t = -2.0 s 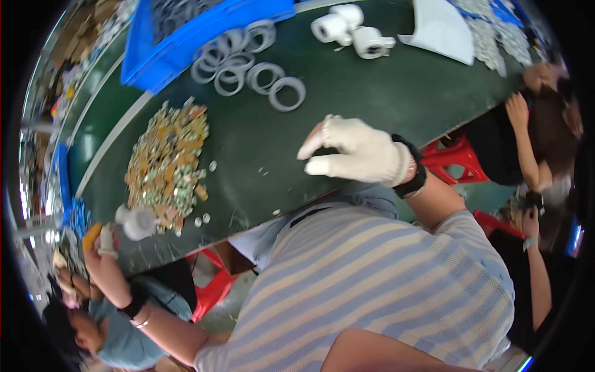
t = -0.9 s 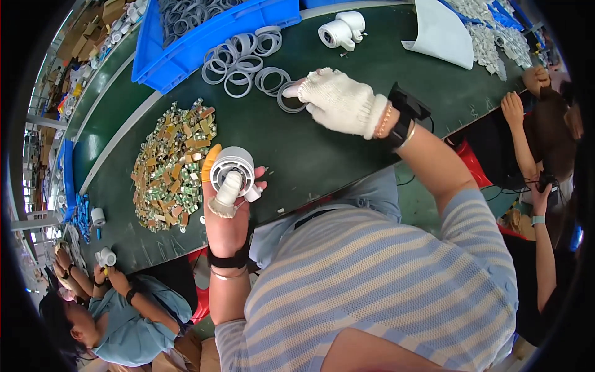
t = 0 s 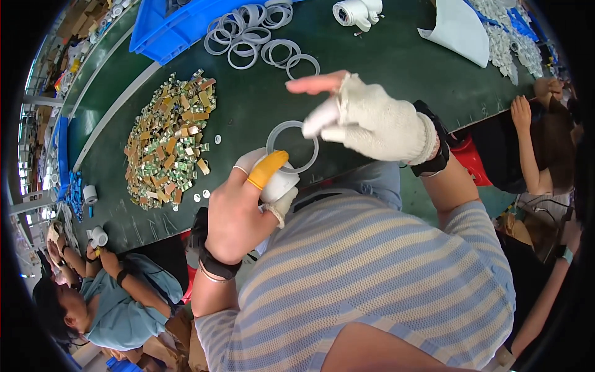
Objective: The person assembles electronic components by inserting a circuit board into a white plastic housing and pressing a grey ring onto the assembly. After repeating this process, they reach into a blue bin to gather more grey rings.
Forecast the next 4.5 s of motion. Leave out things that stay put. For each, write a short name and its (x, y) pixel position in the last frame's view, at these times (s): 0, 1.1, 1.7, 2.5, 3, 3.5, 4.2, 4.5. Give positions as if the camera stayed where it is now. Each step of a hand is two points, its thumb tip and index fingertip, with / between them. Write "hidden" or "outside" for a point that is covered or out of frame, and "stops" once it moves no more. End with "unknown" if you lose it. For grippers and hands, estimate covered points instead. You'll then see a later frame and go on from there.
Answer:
white plastic housing: (274, 181) (249, 144) (261, 144) (297, 165) (346, 108) (332, 115) (315, 153) (314, 154)
grey plastic ring: (292, 147) (302, 122) (277, 158) (298, 178) (345, 108) (332, 101) hidden hidden
small green circuit board: hidden hidden hidden hidden hidden (274, 153) (296, 169) (295, 171)
left hand: (289, 193)/(282, 154) (249, 157)/(239, 121) (295, 188)/(238, 124) (324, 199)/(295, 135) (205, 169)/(197, 180) (260, 155)/(270, 140) (293, 181)/(288, 165) (293, 184)/(287, 166)
right hand: (328, 141)/(317, 138) (329, 136)/(314, 128) (306, 153)/(291, 138) (284, 169)/(286, 136) (335, 98)/(341, 85) (343, 127)/(341, 121) (314, 166)/(314, 161) (313, 168)/(316, 162)

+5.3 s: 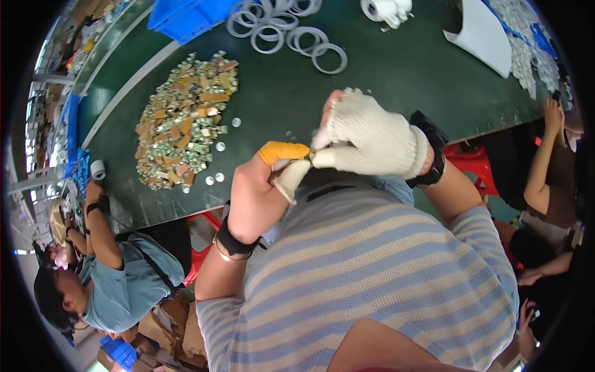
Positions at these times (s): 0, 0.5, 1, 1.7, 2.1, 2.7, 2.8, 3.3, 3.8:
white plastic housing: (325, 141) (110, 165) (102, 152) stops
white plastic housing: (377, 8) (391, 6) (351, 32) (274, 147) (283, 121) (285, 127) (286, 128) (289, 129) (295, 139)
grey plastic ring: (329, 58) (329, 58) (329, 58) (314, 92) (307, 138) (327, 120) (331, 146) (297, 148) (298, 144)
left hand: (297, 170)/(291, 152) (107, 167)/(100, 159) (277, 159)/(246, 109) (289, 162)/(259, 115) (265, 145)/(270, 108) (307, 164)/(268, 110) (309, 170)/(269, 109) (319, 176)/(270, 111) (318, 173)/(275, 111)
right hand: (323, 163)/(322, 147) (384, 29)/(385, 24) (358, 38)/(361, 19) (347, 108)/(339, 104) (335, 145)/(325, 143) (357, 119)/(346, 120) (348, 128)/(334, 125) (327, 149)/(312, 133) (322, 138)/(316, 101)

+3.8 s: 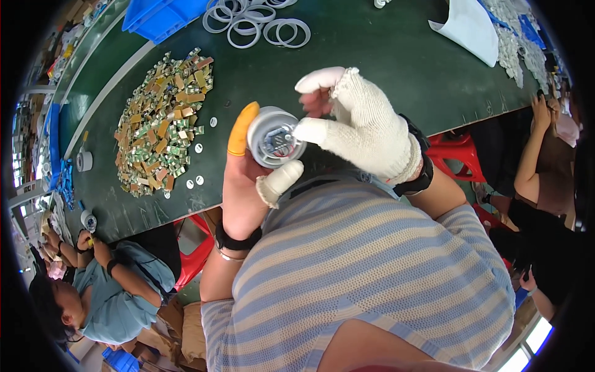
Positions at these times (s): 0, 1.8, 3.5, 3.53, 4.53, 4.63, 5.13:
white plastic housing: (275, 137) (320, 134) (90, 167) (88, 157) stops
white plastic housing: (381, 3) (381, 3) (381, 3) (381, 3) (233, 125) (230, 135) (256, 118)
grey plastic ring: (293, 33) (293, 33) (293, 33) (293, 33) (296, 28) (286, 38) (261, 129)
grey plastic ring: (278, 32) (278, 32) (278, 32) (278, 32) (269, 41) (268, 42) (248, 62)
left hand: (301, 171)/(254, 107) (290, 164)/(284, 137) (106, 177)/(91, 165) (113, 172)/(96, 158) (218, 141)/(217, 111) (218, 146)/(214, 118) (231, 151)/(233, 109)
right hand: (305, 134)/(296, 95) (311, 144)/(314, 137) (333, 35)/(337, 30) (344, 10)/(353, 7) (303, 46)/(304, 35) (304, 58)/(307, 48) (293, 128)/(274, 118)

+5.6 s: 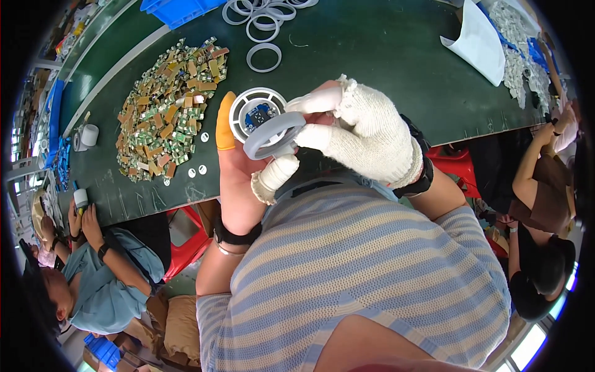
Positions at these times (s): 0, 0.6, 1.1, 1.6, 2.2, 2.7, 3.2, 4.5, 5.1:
white plastic housing: (258, 113) (274, 128) (310, 152) (352, 90) (316, 119) (323, 132) (324, 131) (157, 144) (79, 134)
grey plastic ring: (274, 136) (280, 133) (314, 159) (351, 90) (314, 100) hidden hidden hidden hidden
small green circuit board: hidden hidden hidden hidden (277, 133) (293, 146) (298, 148) hidden hidden
left hand: (297, 164)/(233, 100) (302, 165)/(253, 102) (316, 183)/(287, 122) (187, 127)/(180, 119) (270, 144)/(267, 115) (289, 158)/(282, 138) (293, 161)/(288, 142) (103, 159)/(101, 146) (217, 158)/(189, 141)
right hand: (304, 135)/(291, 115) (305, 132)/(298, 90) (292, 133)/(297, 119) (348, 84)/(350, 71) (335, 117)/(333, 110) (313, 147)/(315, 141) (313, 146)/(316, 140) (337, 120)/(328, 102) outside

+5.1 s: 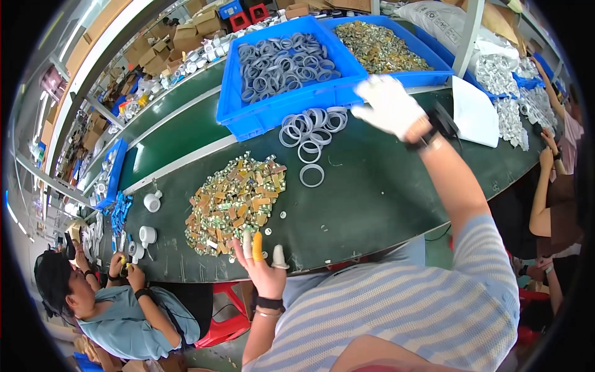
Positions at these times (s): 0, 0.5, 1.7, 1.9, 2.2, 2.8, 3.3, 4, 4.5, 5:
blue bin of grey rings: (286, 74) (287, 75) (280, 64) (281, 67) (285, 69) (292, 81) stops
bunch of grey rings: hidden hidden hidden hidden hidden (298, 79) (288, 79) (304, 61) (317, 140) (320, 148)
left hand: (276, 248)/(256, 232) (166, 200)/(151, 177) (283, 133)/(269, 126) (283, 134)/(271, 126) (282, 119)/(268, 111) (277, 87)/(257, 86) (292, 79)/(278, 78) (316, 71)/(297, 57) (292, 127)/(288, 123) (282, 87)/(268, 87)
right hand: (360, 113)/(360, 92) (343, 96)/(329, 81) (348, 108)/(343, 104) (349, 106)/(345, 103) (342, 95)/(339, 89) (314, 86)/(327, 71) (296, 94)/(303, 79) (303, 87)/(304, 62) (339, 146)/(322, 111) (314, 91)/(321, 77)

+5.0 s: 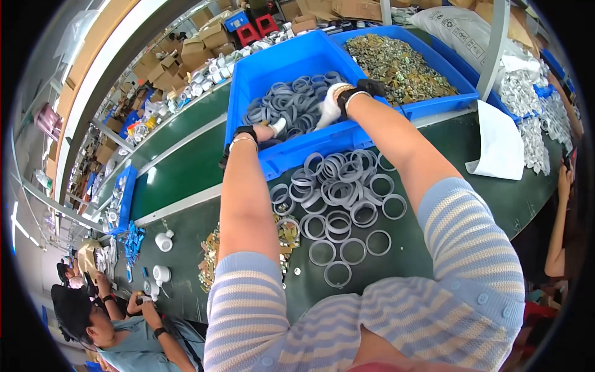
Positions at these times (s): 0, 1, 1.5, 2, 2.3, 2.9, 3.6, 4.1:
bunch of grey rings: (299, 116) (336, 132) (334, 162) (343, 164) stops
left hand: (297, 115)/(280, 112) (349, 125)/(331, 102) (331, 149)/(313, 137) (241, 220)/(234, 196) (200, 257)/(197, 244) (267, 294)/(228, 281) (201, 270)/(188, 270) (249, 304)/(245, 303)
right hand: (333, 119)/(339, 100) (336, 173)/(326, 129) (358, 174)/(355, 145) (350, 226)/(347, 209) (290, 239)/(287, 230) (381, 193)/(382, 180) (389, 191)/(391, 174) (382, 204)/(383, 188)

